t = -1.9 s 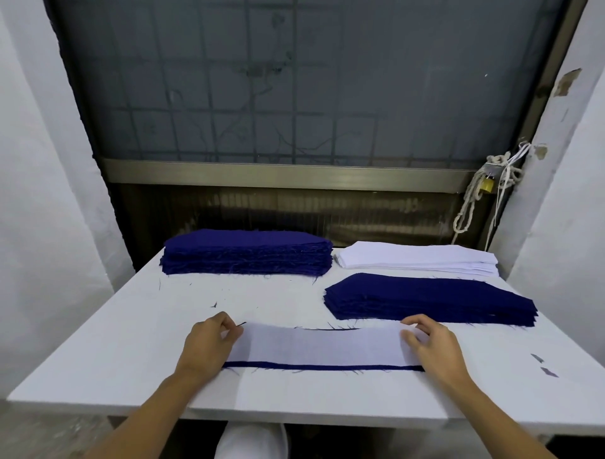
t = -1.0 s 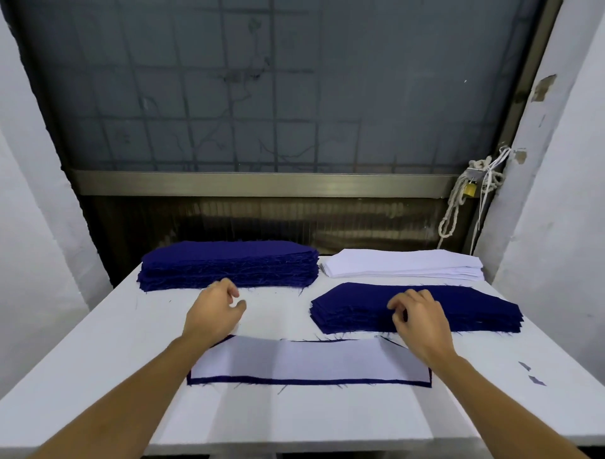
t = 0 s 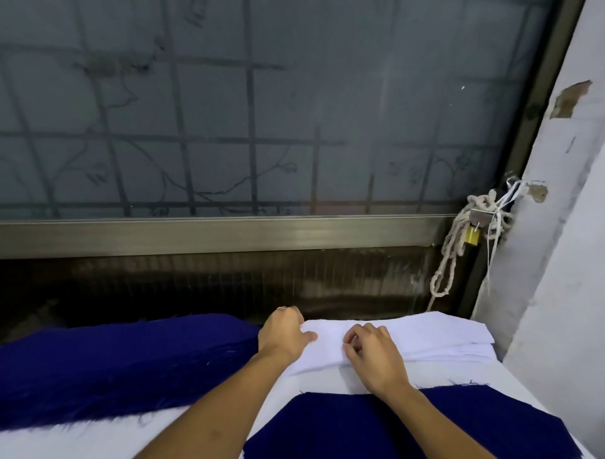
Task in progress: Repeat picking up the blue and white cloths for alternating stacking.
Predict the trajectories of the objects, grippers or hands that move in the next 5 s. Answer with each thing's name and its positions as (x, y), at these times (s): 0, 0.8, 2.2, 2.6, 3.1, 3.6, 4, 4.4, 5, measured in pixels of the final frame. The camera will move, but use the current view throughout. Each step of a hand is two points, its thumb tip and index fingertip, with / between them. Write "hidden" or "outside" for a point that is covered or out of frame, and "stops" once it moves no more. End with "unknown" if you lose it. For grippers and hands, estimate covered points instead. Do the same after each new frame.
white cloth piece: (395, 335) (401, 334) (231, 454) outside outside outside outside stops
left hand: (314, 331)/(302, 322) (327, 317)/(327, 318) (59, 427)/(40, 457) outside outside outside outside (60, 375)/(55, 376) (94, 350)/(85, 356)
right hand: (344, 340)/(344, 340) (340, 322)/(345, 298) (345, 433)/(356, 454) outside outside outside outside (265, 373)/(254, 384) (198, 324)/(203, 313)

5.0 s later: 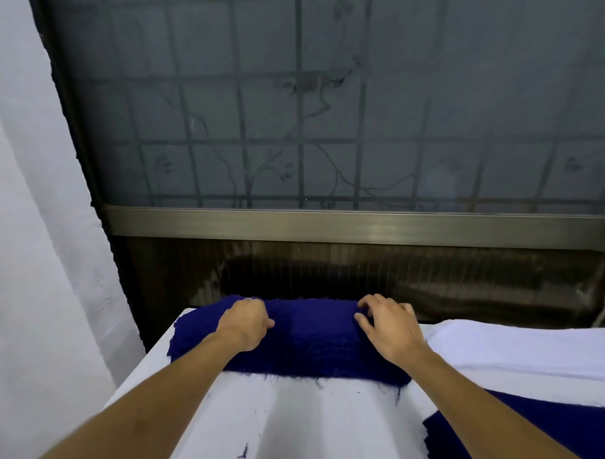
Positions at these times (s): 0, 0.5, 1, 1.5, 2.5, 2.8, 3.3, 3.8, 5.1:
blue cloth piece: (298, 319) (301, 316) (300, 315) (319, 298) (413, 455) outside outside outside (502, 388)
left hand: (272, 318)/(266, 322) (292, 328)/(285, 322) (272, 309)/(267, 303) (226, 284)/(230, 279) (243, 429)/(251, 435) outside outside outside (393, 375)/(431, 379)
right hand: (357, 307)/(356, 299) (341, 311)/(337, 296) (342, 298)/(340, 289) (411, 290)/(410, 286) outside outside outside outside outside

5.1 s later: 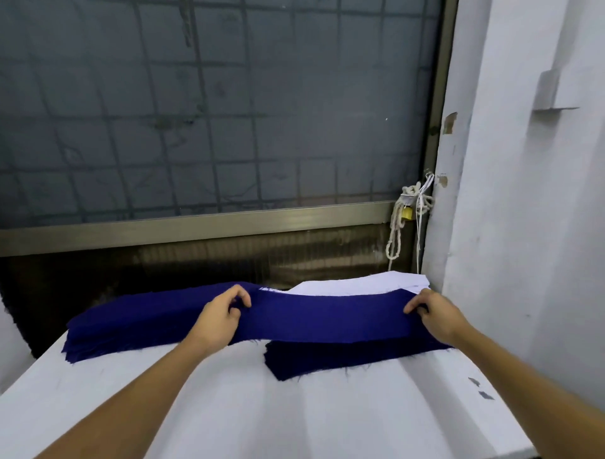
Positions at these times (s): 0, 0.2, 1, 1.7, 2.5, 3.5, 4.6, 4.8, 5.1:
blue cloth piece: (327, 317) (347, 319) (360, 335) (357, 336) (366, 334) stops
blue cloth piece: (161, 306) (161, 306) (161, 306) (161, 306) (161, 306) (161, 306) (186, 291) (185, 285) (190, 274)
left hand: (229, 309)/(248, 305) (263, 305)/(281, 305) (278, 337)/(295, 334) (277, 344)/(284, 333) (238, 292)/(235, 293) (167, 302)/(167, 298) (149, 297)/(148, 291) (121, 289)/(121, 288) (108, 268)/(114, 266)
right hand: (426, 308)/(408, 315) (439, 301)/(422, 303) (443, 315)/(439, 314) (435, 318)/(435, 312) (339, 292)/(337, 289) (221, 291)/(225, 275) (241, 274)/(239, 276) (251, 267)/(246, 269) (269, 256)/(259, 260)

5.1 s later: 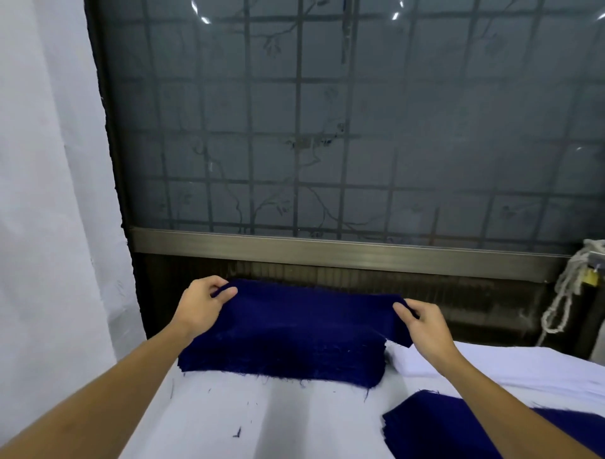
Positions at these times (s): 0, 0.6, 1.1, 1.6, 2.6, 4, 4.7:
blue cloth piece: (310, 311) (356, 422) outside outside outside stops
left hand: (231, 287)/(235, 286) (254, 394)/(251, 407) outside outside (409, 341)/(403, 343) (442, 350)/(440, 342) (435, 327)/(427, 331)
right hand: (400, 306)/(388, 309) (478, 437)/(470, 445) outside outside (475, 366)/(473, 363) (449, 348)/(451, 333) (462, 339)/(461, 333)

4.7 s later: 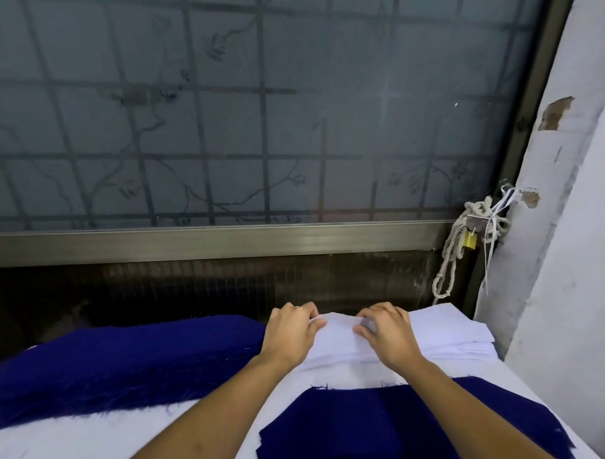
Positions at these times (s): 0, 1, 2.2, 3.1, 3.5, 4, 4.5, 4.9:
white cloth piece: (397, 329) (271, 350) outside outside stops
left hand: (323, 313)/(316, 319) (126, 326)/(137, 332) outside (177, 427)/(176, 421) (282, 350)/(278, 351) (316, 333)/(310, 324) (312, 323)/(306, 327) (318, 311)/(316, 317)
right hand: (354, 319)/(356, 312) (377, 340)/(372, 349) outside (373, 430)/(365, 436) (356, 358)/(351, 353) (330, 342)/(338, 338) (335, 338)/(344, 325) (337, 319)/(337, 312)

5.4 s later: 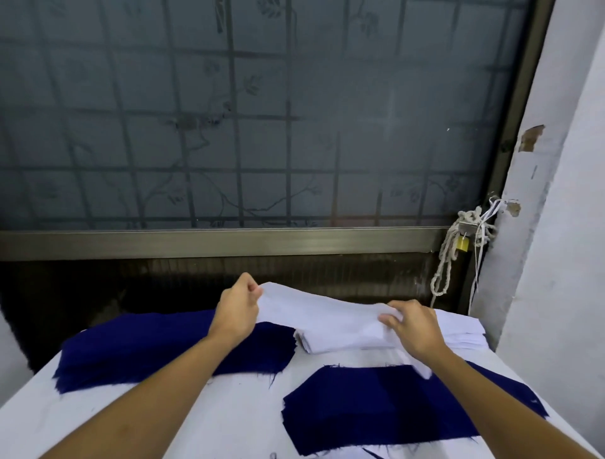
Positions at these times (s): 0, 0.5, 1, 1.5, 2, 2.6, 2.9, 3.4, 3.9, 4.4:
white cloth piece: (336, 321) (284, 349) (260, 402) outside outside outside outside hidden hidden hidden
blue cloth piece: (170, 330) (170, 330) (170, 330) (170, 330) (170, 330) (170, 330) (170, 330) (170, 330) (186, 329) (182, 322)
left hand: (256, 287)/(255, 298) (172, 327)/(172, 334) (128, 383)/(131, 385) outside outside outside/(115, 450) (139, 370)/(131, 374) (155, 321)/(153, 313) (159, 330)/(156, 333) (169, 328)/(167, 313)
right hand: (380, 316)/(381, 317) (372, 349)/(373, 368) (368, 386)/(377, 411) outside outside (383, 445)/(373, 450) (331, 373)/(322, 377) (261, 318)/(259, 314) (236, 320)/(239, 309) (231, 324)/(227, 297)

